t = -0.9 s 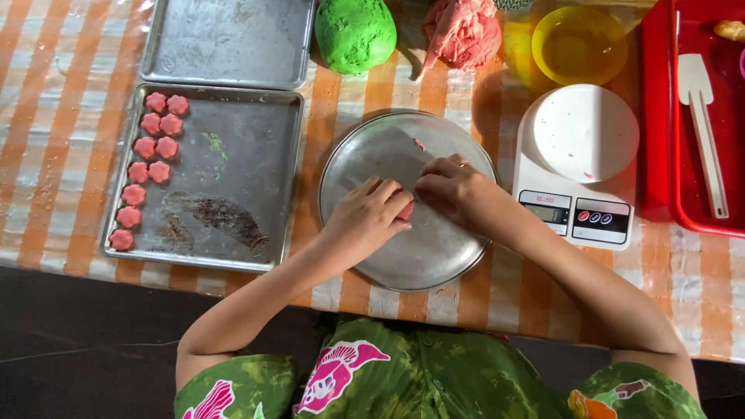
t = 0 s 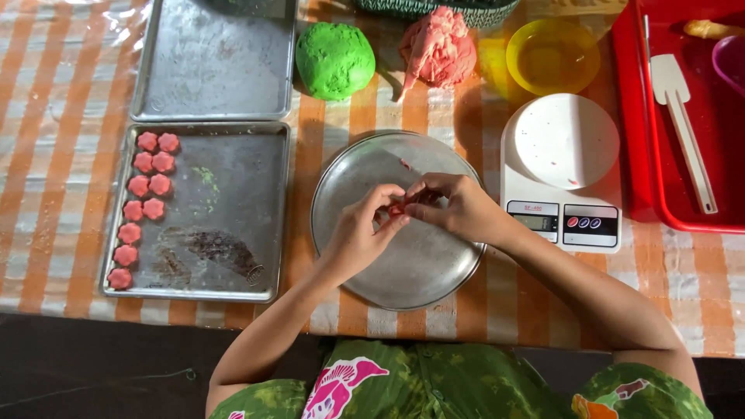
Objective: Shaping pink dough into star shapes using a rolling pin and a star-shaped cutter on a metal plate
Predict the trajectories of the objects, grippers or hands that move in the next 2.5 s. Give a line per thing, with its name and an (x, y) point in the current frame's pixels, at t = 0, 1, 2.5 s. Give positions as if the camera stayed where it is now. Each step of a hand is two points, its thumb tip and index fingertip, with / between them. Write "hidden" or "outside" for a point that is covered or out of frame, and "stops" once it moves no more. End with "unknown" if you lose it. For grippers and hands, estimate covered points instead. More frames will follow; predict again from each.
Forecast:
left hand: (407, 215)/(403, 193) (392, 204)/(392, 190) (398, 208)/(397, 192)
right hand: (401, 212)/(399, 202) (406, 196)/(401, 188) (398, 208)/(396, 202)

